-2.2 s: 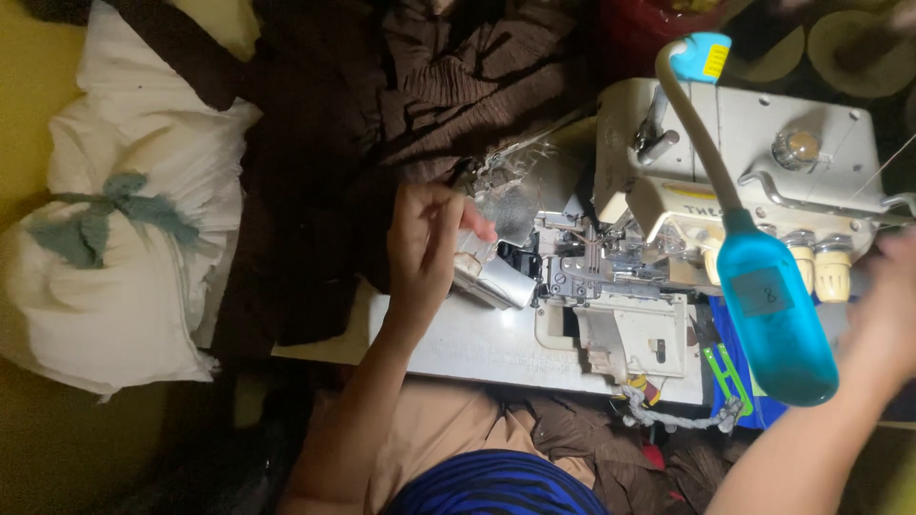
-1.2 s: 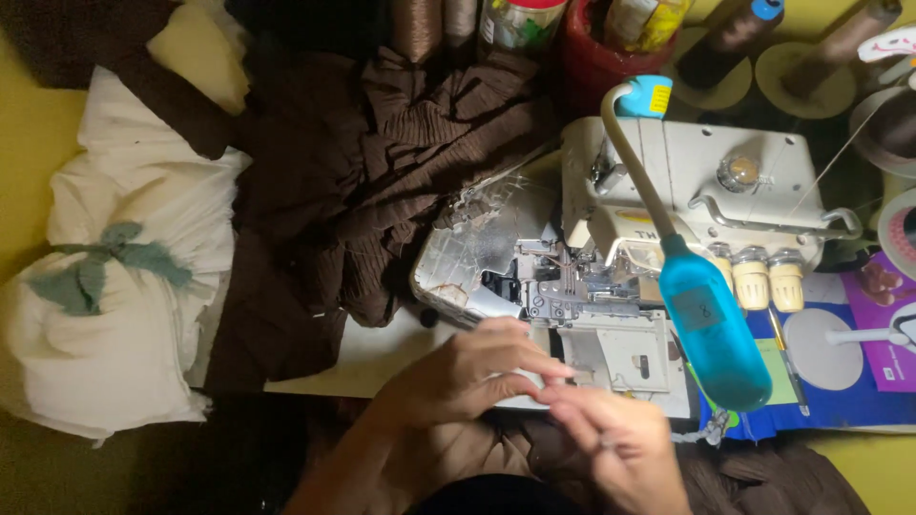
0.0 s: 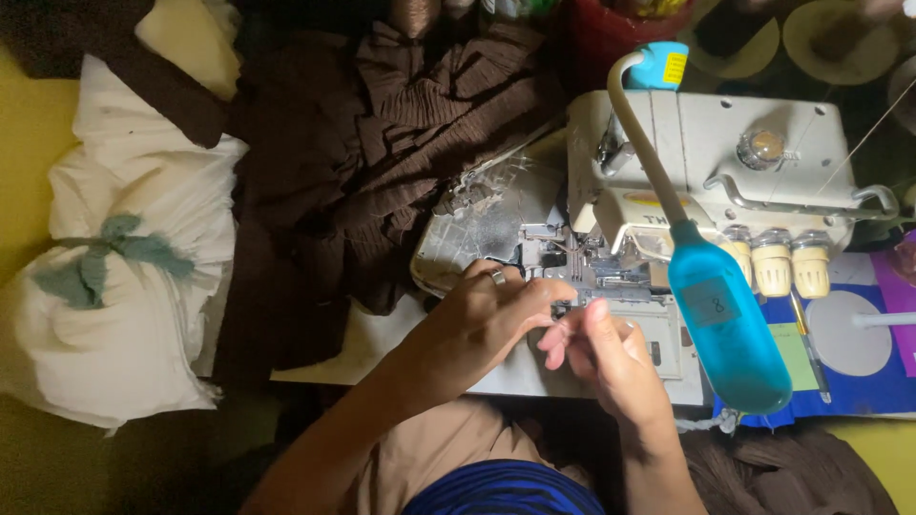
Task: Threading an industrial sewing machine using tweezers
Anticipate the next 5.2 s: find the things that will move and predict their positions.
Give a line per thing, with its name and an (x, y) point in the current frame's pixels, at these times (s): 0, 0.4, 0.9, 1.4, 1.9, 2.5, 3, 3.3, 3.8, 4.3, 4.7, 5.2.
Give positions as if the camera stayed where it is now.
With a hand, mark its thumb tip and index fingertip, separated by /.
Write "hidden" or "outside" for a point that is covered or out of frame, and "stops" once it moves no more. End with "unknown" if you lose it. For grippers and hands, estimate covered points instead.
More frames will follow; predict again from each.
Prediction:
metal tweezers: (615, 330) (623, 342) (636, 333) (617, 326) (634, 336) (650, 332) (631, 331) (637, 337) (643, 339) (626, 325) (629, 331) (641, 341)
left hand: (544, 312)/(569, 296) (540, 307)/(563, 297) (550, 310)/(553, 300) (552, 290)/(549, 301) (554, 310)/(559, 294) (555, 291)/(551, 297) (549, 297)/(545, 305) (559, 323)/(566, 291) (555, 297)/(549, 307) (549, 299)/(549, 313) (554, 307)/(550, 308) (557, 316)/(556, 305)
right hand: (592, 303)/(542, 346) (563, 321)/(551, 325) (562, 319)/(566, 307) (600, 300)/(552, 314) (567, 316)/(563, 313) (603, 301)/(575, 298) (571, 312)/(560, 324) (569, 317)/(567, 309) (585, 315)/(578, 298) (594, 297)/(560, 322) (574, 312)/(565, 318) (572, 321)/(574, 307)

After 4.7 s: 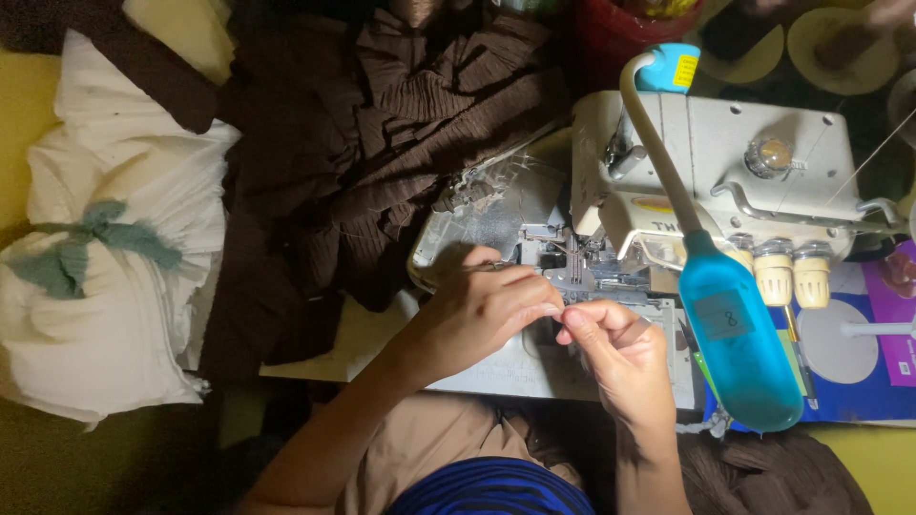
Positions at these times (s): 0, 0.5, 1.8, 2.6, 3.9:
metal tweezers: (627, 335) (639, 345) (650, 356) (658, 350) (681, 350)
thin sewing thread: (563, 313) (566, 315) (579, 324) (573, 318) (579, 294)
left hand: (553, 309)/(549, 310) (556, 318)/(555, 307) (577, 317)/(574, 314) (560, 308)/(560, 311) (564, 281)/(563, 291)
right hand: (572, 314)/(562, 319) (570, 323)/(572, 309) (587, 330)/(576, 340) (581, 332)/(587, 325) (669, 345)/(695, 330)

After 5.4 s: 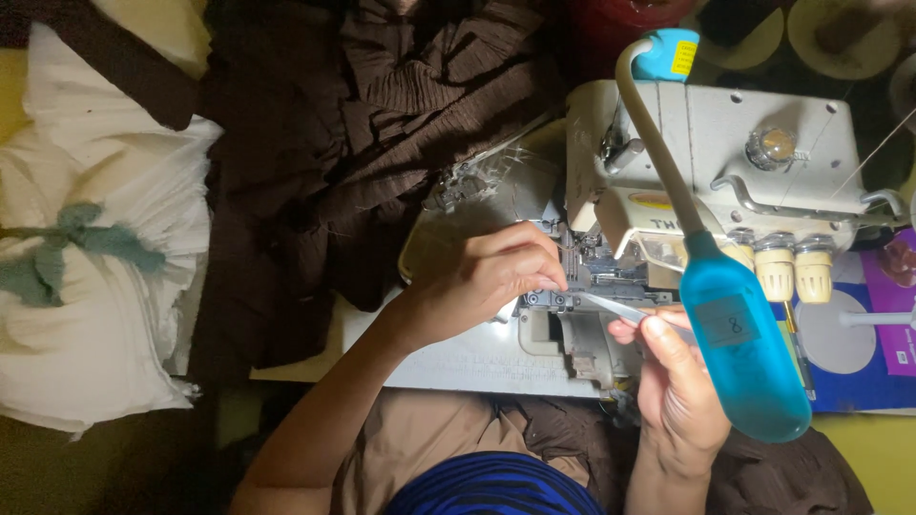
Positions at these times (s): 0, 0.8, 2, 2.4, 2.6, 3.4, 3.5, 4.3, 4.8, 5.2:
metal tweezers: (653, 320) (655, 322) (622, 302) (630, 299) (635, 308) (607, 377) (612, 373) (642, 340) (615, 337) (617, 340)
thin sewing thread: (567, 289) (566, 291) (543, 231) (550, 259) (558, 287) hidden hidden (565, 323) (558, 325) (553, 327)
left hand: (554, 286)/(558, 285) (551, 282)/(554, 284) (504, 227)/(514, 220) (508, 254)/(517, 234) (538, 294)/(532, 270) (551, 427)/(567, 400) (542, 379)/(570, 358) (524, 299)/(549, 320) (550, 301)/(571, 295) (541, 298)/(578, 282)
right hand: (652, 320)/(657, 314) (648, 321)/(656, 312) (608, 285)/(629, 295) (625, 296)/(638, 305) (634, 310)/(648, 314) (552, 372)/(534, 379) (542, 398)/(532, 397) (598, 315)/(571, 319) (591, 316)/(590, 369) (577, 313)/(559, 347)

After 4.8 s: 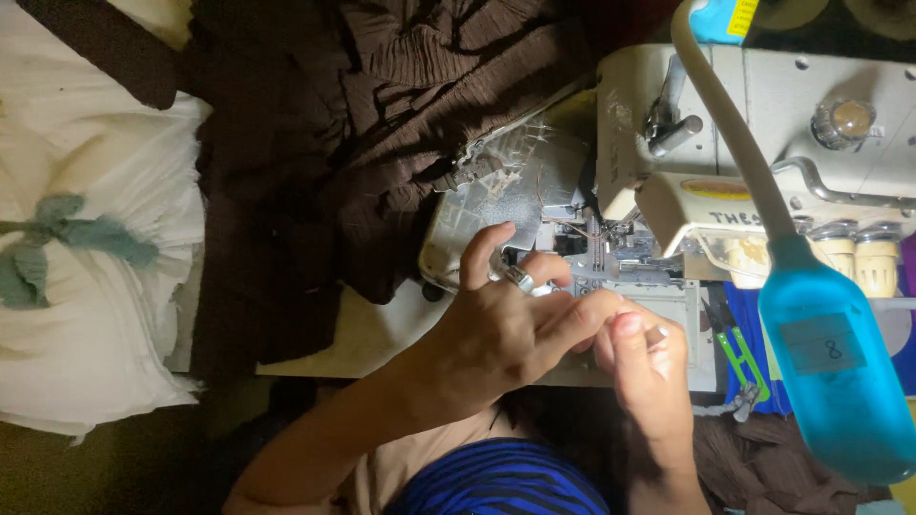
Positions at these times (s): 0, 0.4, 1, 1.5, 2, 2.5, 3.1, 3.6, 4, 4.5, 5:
metal tweezers: (651, 338) (651, 339) (645, 346) (659, 352) (665, 324) (664, 338) (677, 347) (666, 327) (661, 330) (673, 336) (692, 321)
thin sewing thread: (586, 323) (581, 325) (571, 329) (572, 326) (583, 315) (585, 322) (585, 323) (589, 317) (584, 320) (582, 318) (569, 271)
left hand: (584, 302)/(608, 295) (573, 297)/(619, 283) (561, 310)/(596, 299) (563, 314)/(566, 318) (576, 296)/(568, 321) (576, 304)/(573, 323) (578, 316)/(573, 313) (584, 300)/(578, 318) (577, 307)/(572, 320) (569, 309)/(558, 316) (545, 243)/(547, 264)
right hand: (626, 315)/(621, 370) (607, 309)/(586, 345) (585, 324)/(573, 338) (578, 336)/(580, 323) (638, 311)/(574, 314) (591, 327)/(581, 319) (589, 331)/(592, 317) (609, 327)/(593, 313) (588, 325)/(586, 321) (599, 323)/(596, 311) (706, 323)/(702, 315)

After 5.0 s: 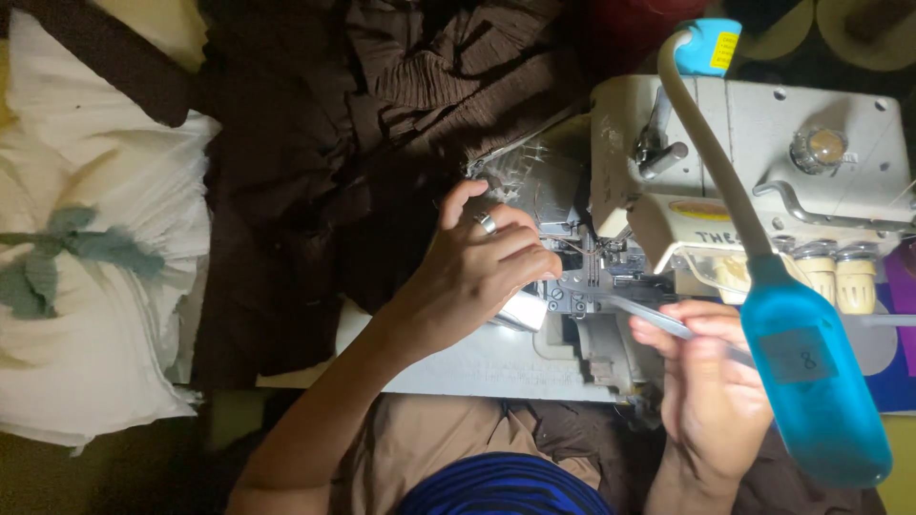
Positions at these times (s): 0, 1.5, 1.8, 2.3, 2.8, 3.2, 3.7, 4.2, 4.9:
metal tweezers: (684, 332) (676, 330) (670, 322) (644, 316) (648, 325) (648, 314) (651, 318) (650, 323) (643, 316)
thin sewing thread: (565, 283) (571, 286) (575, 268) (557, 244) (555, 273) (554, 264) (556, 270) (560, 274) (551, 245)
left hand: (543, 256)/(545, 275) (548, 293)/(582, 244) (540, 268)/(562, 245) (531, 264)/(539, 244) (540, 292)/(554, 258) (547, 266)/(522, 276) (546, 265)/(529, 272) (561, 289)/(561, 258) (530, 256)/(522, 256)
right hand: (697, 334)/(694, 327) (654, 324)/(670, 324) (643, 308)/(663, 315) (621, 296)/(635, 311) (631, 316)/(647, 323) (632, 308)/(652, 318) (642, 316)/(660, 320) (630, 317)/(653, 322) (624, 300)/(640, 314)

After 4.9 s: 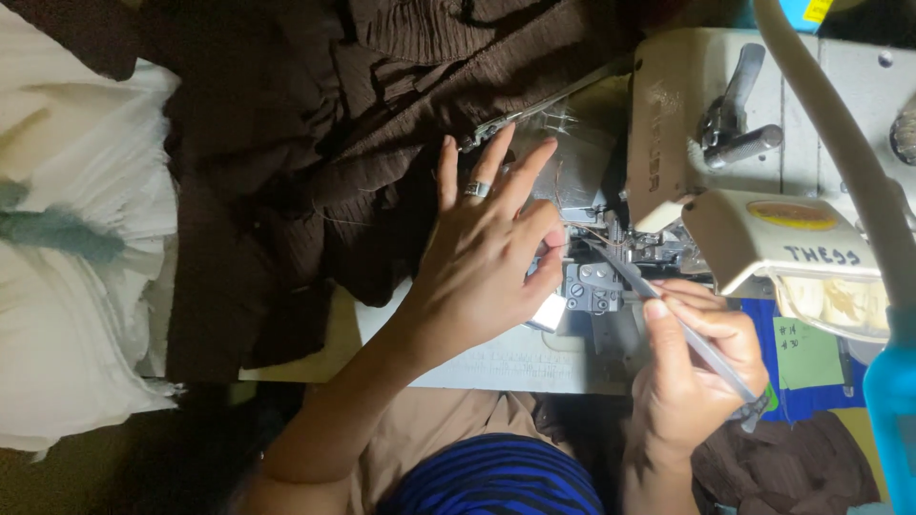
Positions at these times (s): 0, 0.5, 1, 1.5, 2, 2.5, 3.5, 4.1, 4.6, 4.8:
metal tweezers: (677, 320) (654, 317) (653, 320) (656, 323) (652, 318) (678, 333) (653, 361) (721, 443) (637, 383) (699, 377)
left hand: (551, 249)/(542, 252) (564, 230)/(547, 242) (562, 228)/(543, 248) (558, 232)/(541, 253) (547, 238)/(542, 253) (548, 237)/(540, 254) (620, 473)/(628, 504) (583, 425)/(572, 422) (569, 360)/(604, 352) (586, 347)/(617, 369)
right hand: (655, 300)/(673, 317) (634, 292)/(645, 307) (634, 291)/(644, 306) (637, 294)/(645, 312) (633, 290)/(641, 308) (658, 307)/(677, 319) (596, 349)/(568, 345) (652, 378)/(622, 382) (590, 360)/(568, 343) (660, 339)/(604, 359)

